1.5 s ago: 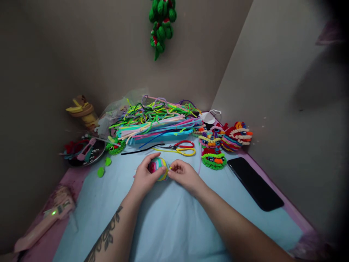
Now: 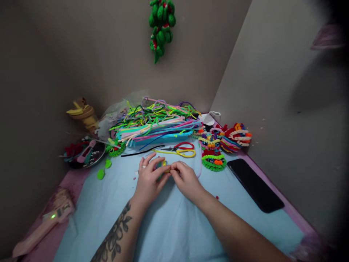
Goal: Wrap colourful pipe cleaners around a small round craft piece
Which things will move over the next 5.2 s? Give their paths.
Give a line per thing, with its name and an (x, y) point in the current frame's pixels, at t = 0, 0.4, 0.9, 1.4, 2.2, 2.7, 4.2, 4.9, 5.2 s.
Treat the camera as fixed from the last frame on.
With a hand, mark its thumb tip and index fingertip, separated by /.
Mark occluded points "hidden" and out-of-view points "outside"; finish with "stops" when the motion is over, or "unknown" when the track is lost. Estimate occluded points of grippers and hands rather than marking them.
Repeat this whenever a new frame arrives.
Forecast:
round multicoloured pipe cleaner craft piece: (162, 167) (162, 168) (162, 172) (164, 166) (166, 168) (166, 170) (166, 160) (160, 163) (162, 163)
lilac pipe cleaner: (200, 170) (200, 171) (199, 172) (199, 173) (200, 170) hidden (199, 154) (197, 162) (199, 160)
left hand: (167, 173)/(170, 168) (167, 173)/(169, 170) (165, 169)/(161, 162) (170, 173)/(168, 167) (166, 172)/(167, 166) (168, 174)/(170, 169) (172, 173)/(152, 152) (157, 162)/(154, 152) (158, 164)/(156, 154)
right hand: (173, 170)/(171, 173) (173, 169)/(172, 172) (172, 168)/(173, 171) (173, 171)/(170, 173) (171, 172)/(172, 173) (174, 170)/(173, 174) (179, 160)/(178, 167) (169, 168)/(168, 170) (171, 166)/(173, 169)

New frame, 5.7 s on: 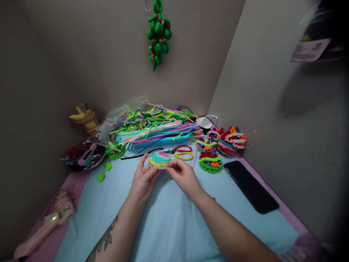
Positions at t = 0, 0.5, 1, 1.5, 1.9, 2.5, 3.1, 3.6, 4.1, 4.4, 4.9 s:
round multicoloured pipe cleaner craft piece: (161, 160) (158, 160) (165, 167) (166, 166) (165, 167) (159, 164) (160, 164) (161, 163) (160, 164) (160, 167) (163, 167)
lilac pipe cleaner: (195, 162) (187, 168) (175, 192) (177, 190) (177, 189) (166, 173) hidden hidden (196, 178) hidden hidden
left hand: (158, 166)/(149, 153) (155, 164)/(138, 153) (159, 168)/(145, 154) (162, 168)/(151, 156) (162, 168)/(158, 160) (154, 164)/(151, 159) (157, 166)/(151, 157) (157, 167)/(147, 158) (157, 168)/(151, 157) (157, 171)/(156, 159) (159, 170)/(161, 163)
right hand: (168, 169)/(169, 168) (165, 173)/(163, 177) (167, 171)/(167, 156) (166, 170)/(166, 157) (166, 168)/(165, 158) (166, 172)/(165, 175) (167, 168)/(169, 172) (167, 170)/(168, 173) stops

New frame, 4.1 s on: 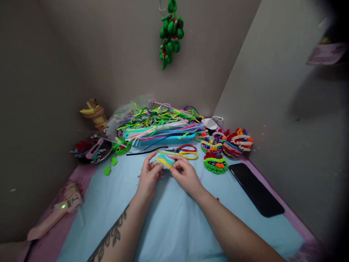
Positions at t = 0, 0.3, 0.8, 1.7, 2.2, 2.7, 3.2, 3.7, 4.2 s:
round multicoloured pipe cleaner craft piece: (166, 161) (166, 163) (169, 164) (168, 160) (164, 161) (157, 157) (137, 153) (153, 160) (158, 163)
lilac pipe cleaner: (201, 176) hidden hidden hidden (201, 176) (173, 172) (165, 162) (169, 171) (174, 173)
left hand: (163, 164)/(157, 154) (163, 167)/(162, 155) (165, 166)/(167, 160) (170, 166)/(170, 167) (168, 164)/(168, 167) (157, 159)/(157, 164) (135, 153)/(136, 157) (151, 159)/(153, 161) (157, 161)/(158, 164)
right hand: (171, 169)/(173, 172) (172, 169)/(174, 172) (173, 169)/(175, 172) (174, 165)/(175, 168) (171, 170)/(172, 172) (171, 171)/(169, 172) (182, 165)/(180, 164) (179, 164)/(179, 167) (172, 173)/(171, 172)

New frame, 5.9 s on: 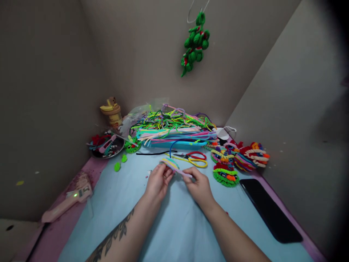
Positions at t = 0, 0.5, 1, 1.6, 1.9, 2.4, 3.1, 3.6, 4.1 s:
round multicoloured pipe cleaner craft piece: (170, 164) (169, 165) (169, 164) (171, 165) (171, 165) (172, 165) (174, 165) (174, 166) (176, 169)
lilac pipe cleaner: (185, 175) (184, 171) (184, 172) (187, 170) (187, 167) (190, 172) (187, 171) (174, 168) (172, 166)
left hand: (168, 162)/(166, 165) (169, 163)/(167, 165) (170, 163)/(170, 166) (171, 164)/(171, 166) (172, 164)/(170, 167) (174, 165)/(171, 168) (175, 167)/(172, 169) (175, 167)/(173, 168) (178, 168)/(174, 167)
right hand: (184, 176)/(182, 175) (181, 175)/(182, 179) (181, 175)/(183, 182) (183, 172)/(184, 176) (181, 170)/(181, 174) (183, 175)/(185, 174) (178, 174)/(179, 172) (182, 176)/(181, 182) (180, 183)/(178, 189)

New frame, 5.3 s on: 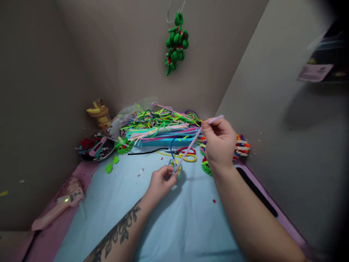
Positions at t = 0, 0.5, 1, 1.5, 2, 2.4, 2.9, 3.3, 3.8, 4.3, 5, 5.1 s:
round multicoloured pipe cleaner craft piece: (175, 170) (173, 168) (172, 168) (167, 161) (172, 165) (170, 174) (171, 175) (170, 176) (174, 183) (168, 172) (174, 172) (173, 167)
lilac pipe cleaner: (194, 140) (211, 187) (194, 192) (180, 194) (192, 143) (183, 142) (180, 135) (188, 141) (208, 165) (188, 146) (199, 180) (187, 160)
left hand: (178, 175)/(177, 175) (176, 171)/(175, 167) (173, 169)/(171, 166) (170, 166)/(167, 163) (168, 166)/(165, 164) (164, 168)/(165, 164) (164, 169)/(165, 165) (163, 169)/(165, 167) (169, 173)/(174, 170) (160, 169)/(163, 166) (176, 177)/(175, 157) (175, 175)/(171, 154)
right hand: (204, 123)/(205, 127) (175, 165)/(174, 159) (178, 164)/(175, 166) (169, 169)/(173, 154) (175, 164)/(173, 155) (173, 167)/(172, 162) (175, 168)/(174, 165) (175, 170)/(173, 165) (176, 169)/(173, 171) (171, 175)/(172, 165) (179, 170)/(174, 163) (180, 167)/(178, 161)

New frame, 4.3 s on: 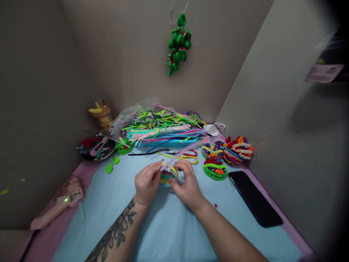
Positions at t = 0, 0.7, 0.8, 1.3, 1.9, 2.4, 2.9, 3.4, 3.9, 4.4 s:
round multicoloured pipe cleaner craft piece: (168, 175) (174, 175) (174, 170) (167, 167) (167, 167) (167, 166) (168, 167) (170, 169) (167, 167) (173, 174)
lilac pipe cleaner: (189, 148) (200, 184) (188, 162) (205, 211) (206, 212) (208, 207) (208, 205) (213, 208) (182, 154) (185, 148)
left hand: (160, 171)/(163, 168) (176, 180)/(176, 159) (175, 178)/(172, 156) (175, 178)/(166, 156) (176, 177)/(167, 157) (175, 175)/(167, 156) (176, 176)/(168, 157) (179, 179)/(171, 160) (174, 173)/(167, 156) (179, 184)/(176, 163)
right hand: (172, 178)/(173, 168) (180, 173)/(174, 166) (181, 170)/(178, 163) (176, 170)/(174, 169) (176, 169)/(176, 169) (176, 168)/(179, 163) (175, 168)/(181, 164) (177, 170)/(182, 163) (173, 172)/(173, 165) (177, 166)/(179, 170)

